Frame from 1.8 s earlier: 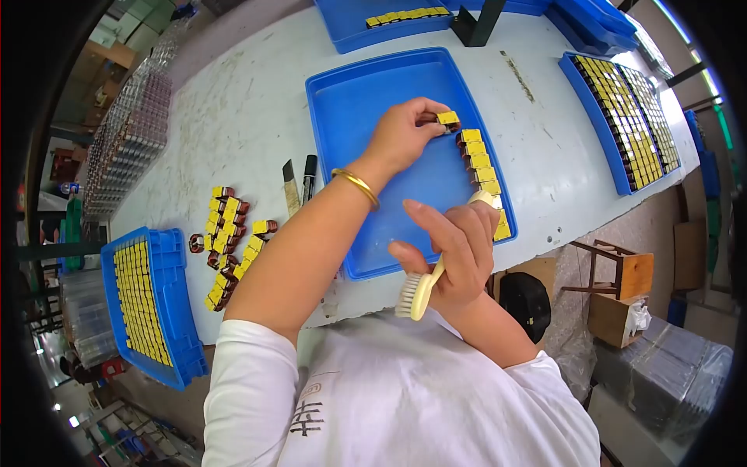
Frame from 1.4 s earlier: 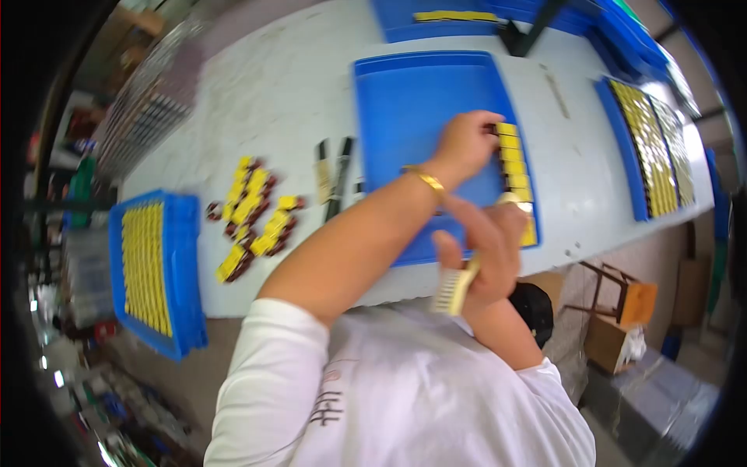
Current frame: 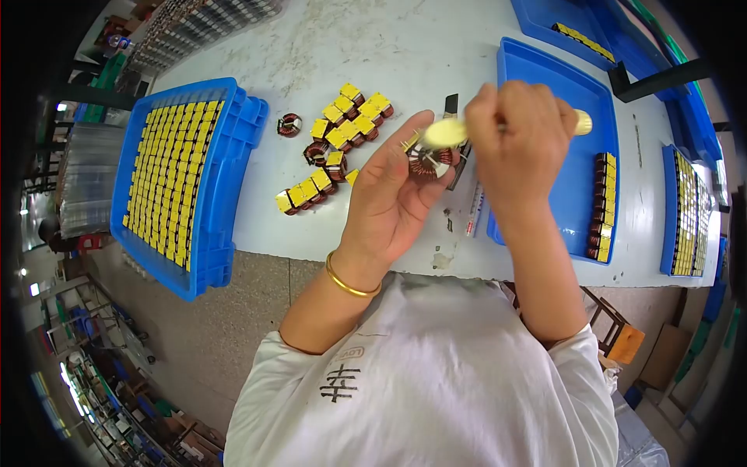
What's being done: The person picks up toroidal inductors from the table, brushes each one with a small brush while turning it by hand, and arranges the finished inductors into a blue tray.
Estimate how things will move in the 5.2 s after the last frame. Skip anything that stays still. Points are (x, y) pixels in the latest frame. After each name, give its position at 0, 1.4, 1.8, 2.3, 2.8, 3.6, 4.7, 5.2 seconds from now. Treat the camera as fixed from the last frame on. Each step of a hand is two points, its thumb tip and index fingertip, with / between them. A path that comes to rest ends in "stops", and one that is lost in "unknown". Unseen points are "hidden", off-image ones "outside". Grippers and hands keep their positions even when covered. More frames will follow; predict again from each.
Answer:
small cream brush: (502, 127) (550, 151) (514, 165) (517, 172) (487, 189) (492, 178) (552, 159) (518, 181)
toroidal inductor with yellow base: (427, 158) (430, 162) (443, 167) (438, 160) (432, 150) (432, 157) (437, 163) (439, 162)
left hand: (393, 146)/(428, 116) (400, 150)/(429, 132) (445, 177)/(448, 140) (430, 172)/(443, 133) (406, 154)/(437, 130) (411, 175)/(421, 122) (423, 172)/(433, 133) (427, 174)/(441, 140)
right hand: (474, 101)/(492, 129) (538, 115)/(543, 146) (492, 131)/(500, 155) (500, 131)/(517, 164) (434, 185)/(456, 153) (459, 146)/(481, 168) (533, 123)/(544, 150) (504, 137)/(518, 160)

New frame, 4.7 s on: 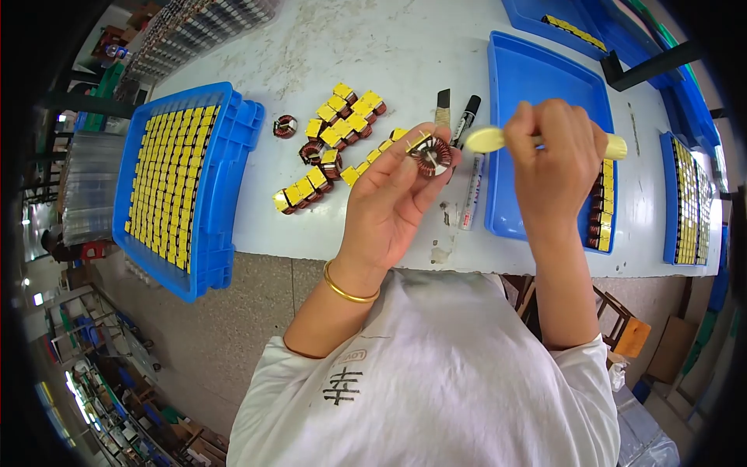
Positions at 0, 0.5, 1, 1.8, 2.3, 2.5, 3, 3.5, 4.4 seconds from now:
small cream brush: (543, 144) (509, 166) (491, 188) (493, 192) (498, 191) (500, 192) (521, 200) (554, 222) (661, 281)
toroidal inductor with yellow base: (430, 155) (432, 154) (430, 155) (437, 155) (442, 154) (447, 156) (471, 162) (516, 183) (585, 236)
left hand: (414, 163)/(423, 125) (417, 164)/(431, 131) (413, 158)/(428, 133) (410, 159)/(436, 122) (415, 156)/(441, 121) (418, 156)/(445, 126) (442, 153)/(467, 133) (500, 169)/(518, 159) (582, 239)/(590, 228)
right hand: (521, 109)/(534, 134) (492, 124)/(507, 146) (448, 185)/(462, 169) (456, 179)/(464, 143) (463, 174)/(469, 145) (473, 178)/(474, 144) (498, 190)/(502, 153) (532, 211)/(544, 181) (651, 239)/(668, 244)

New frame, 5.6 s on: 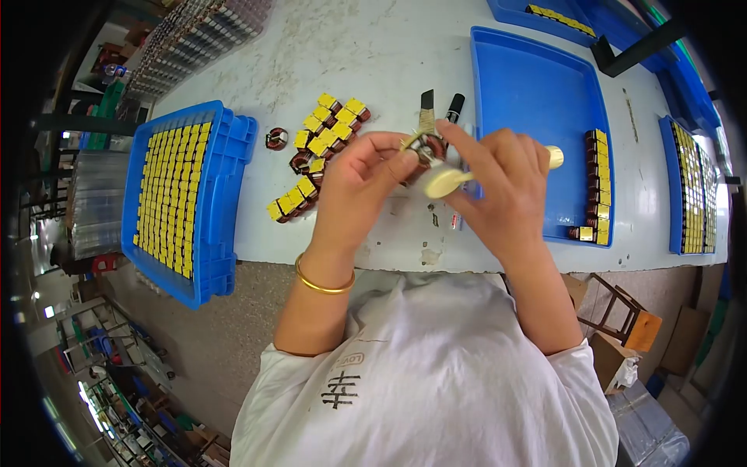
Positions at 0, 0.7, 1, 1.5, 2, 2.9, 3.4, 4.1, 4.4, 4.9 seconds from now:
small cream brush: (490, 170) (470, 162) (470, 156) (483, 135) (474, 139) (461, 178) (465, 167) (490, 167) (499, 155) (516, 146)
toroidal inductor with yellow base: (425, 148) (411, 155) (402, 157) (427, 165) (417, 161) (397, 149) (409, 158) (425, 160) (421, 158) (417, 166)
left hand: (407, 154)/(413, 146) (372, 170)/(404, 126) (358, 173)/(392, 130) (386, 170)/(405, 136) (386, 167)/(393, 137) (357, 156)/(379, 121) (367, 168)/(397, 129) (387, 172)/(413, 136) (386, 167)/(410, 135) (395, 174)/(409, 136)
right hand: (453, 184)/(447, 136) (435, 132)/(455, 150) (439, 124)/(453, 150) (454, 115)/(471, 142) (446, 117)/(454, 131) (427, 177)/(437, 176) (416, 146)/(440, 173) (456, 135)/(477, 165) (461, 129)/(478, 157) (493, 118)/(507, 151)

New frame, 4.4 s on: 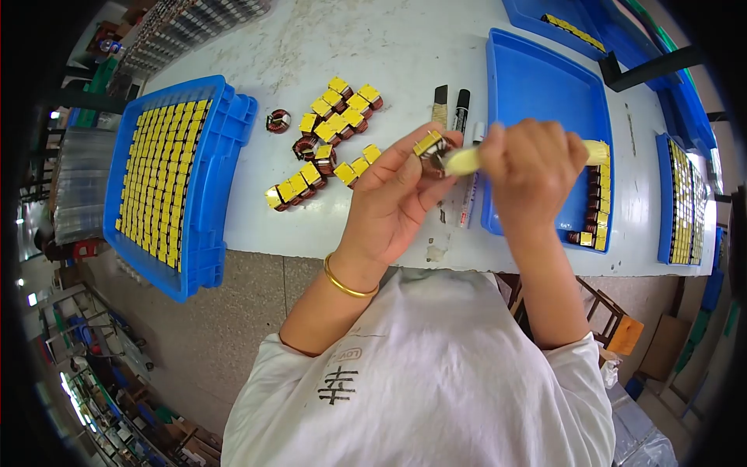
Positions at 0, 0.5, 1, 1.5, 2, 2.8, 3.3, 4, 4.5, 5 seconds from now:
small cream brush: (525, 158) (539, 151) (502, 172) (500, 187) (488, 190) (490, 178) (491, 192) (496, 196) (499, 195) (514, 200)
toroidal inductor with yellow base: (435, 153) (430, 161) (435, 160) (432, 160) (428, 150) (424, 155) (430, 156) (439, 153) (443, 152) (463, 157)
left hand: (412, 158)/(434, 128) (418, 166)/(431, 129) (428, 171)/(439, 133) (423, 166)/(436, 127) (411, 158)/(427, 118) (401, 163)/(428, 128) (400, 154)/(430, 127) (410, 153)/(440, 124) (416, 153)/(446, 123) (450, 157)/(462, 129)
right hand: (490, 128)/(504, 157) (519, 121)/(530, 155) (458, 147)/(482, 176) (454, 187)/(474, 180) (441, 190)/(461, 167) (437, 190)/(474, 185) (463, 186)/(460, 151) (464, 181)/(466, 150) (471, 180)/(470, 147) (494, 192)/(492, 156)

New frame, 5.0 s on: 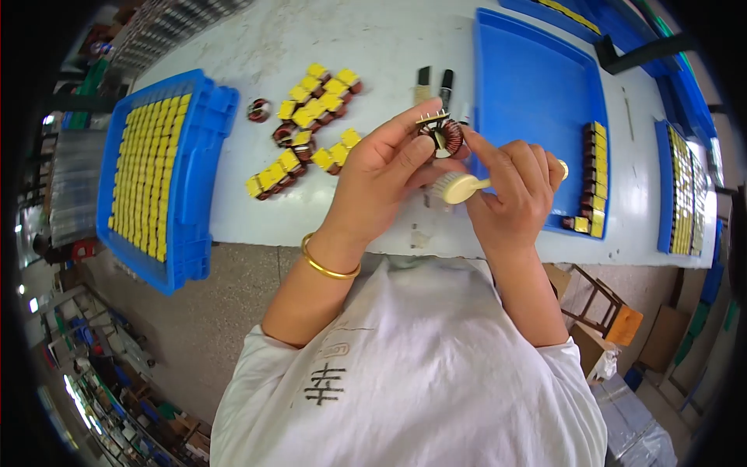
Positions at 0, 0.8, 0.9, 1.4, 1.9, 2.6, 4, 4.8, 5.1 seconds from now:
small cream brush: (498, 181) (663, 251) (656, 239) (535, 176) (462, 176) (480, 125) (543, 186) (533, 211) (512, 186)
toroidal inductor with yellow base: (440, 135) (578, 211) stops
toroidal inductor with yellow base: hidden (410, 154) (410, 154) (407, 144) (383, 121) (388, 136) (443, 171) (453, 177) (418, 151)
left hand: (425, 136)/(440, 107) (567, 221)/(579, 203) (556, 207)/(571, 178) (409, 163)/(407, 127) (348, 130)/(377, 86) (340, 134)/(378, 94) (412, 177)/(442, 139) (435, 196)/(451, 151) (397, 154)/(413, 126)
right hand: (477, 173)/(472, 134) (649, 203)/(657, 201) (638, 191)/(649, 189) (495, 161)/(502, 135) (408, 175)/(419, 136) (441, 103)/(458, 118) (518, 147)/(523, 179) (500, 174)/(514, 203) (441, 195)/(486, 182)

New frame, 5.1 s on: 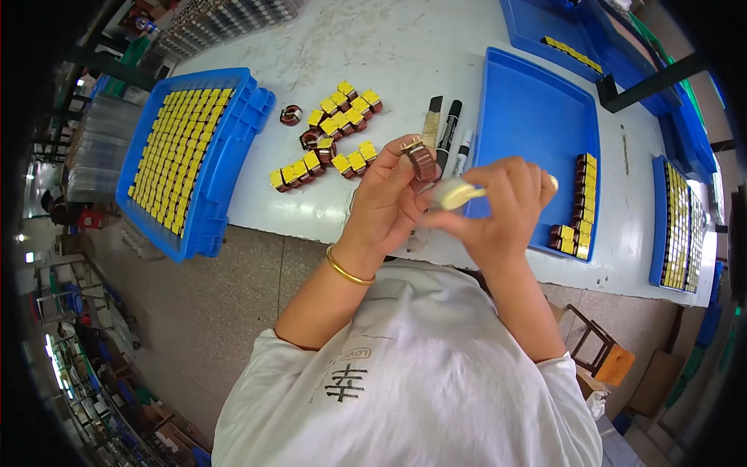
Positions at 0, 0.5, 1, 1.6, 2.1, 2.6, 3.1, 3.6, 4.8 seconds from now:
small cream brush: (493, 190) (466, 166) (469, 149) (509, 127) (508, 131) (499, 132) (473, 167) (464, 174) (475, 178)
toroidal inductor with yellow base: (420, 160) (413, 135) (410, 131) (406, 135) (413, 141) (413, 142) (414, 138) (421, 137) (428, 144)
left hand: (402, 159)/(418, 139) (389, 134)/(417, 113) (385, 136)/(416, 106) (381, 130)/(412, 110) (387, 135)/(412, 119) (402, 147)/(418, 123) (406, 141)/(409, 111) (398, 138)/(413, 113) (406, 142)/(424, 126)
right hand: (435, 195)/(471, 185) (416, 178)/(445, 153) (416, 158)/(456, 147) (449, 128)/(490, 127) (448, 132)/(496, 135) (443, 142)/(486, 143) (429, 169)/(446, 140) (429, 158)/(441, 126) (448, 170)/(451, 136)

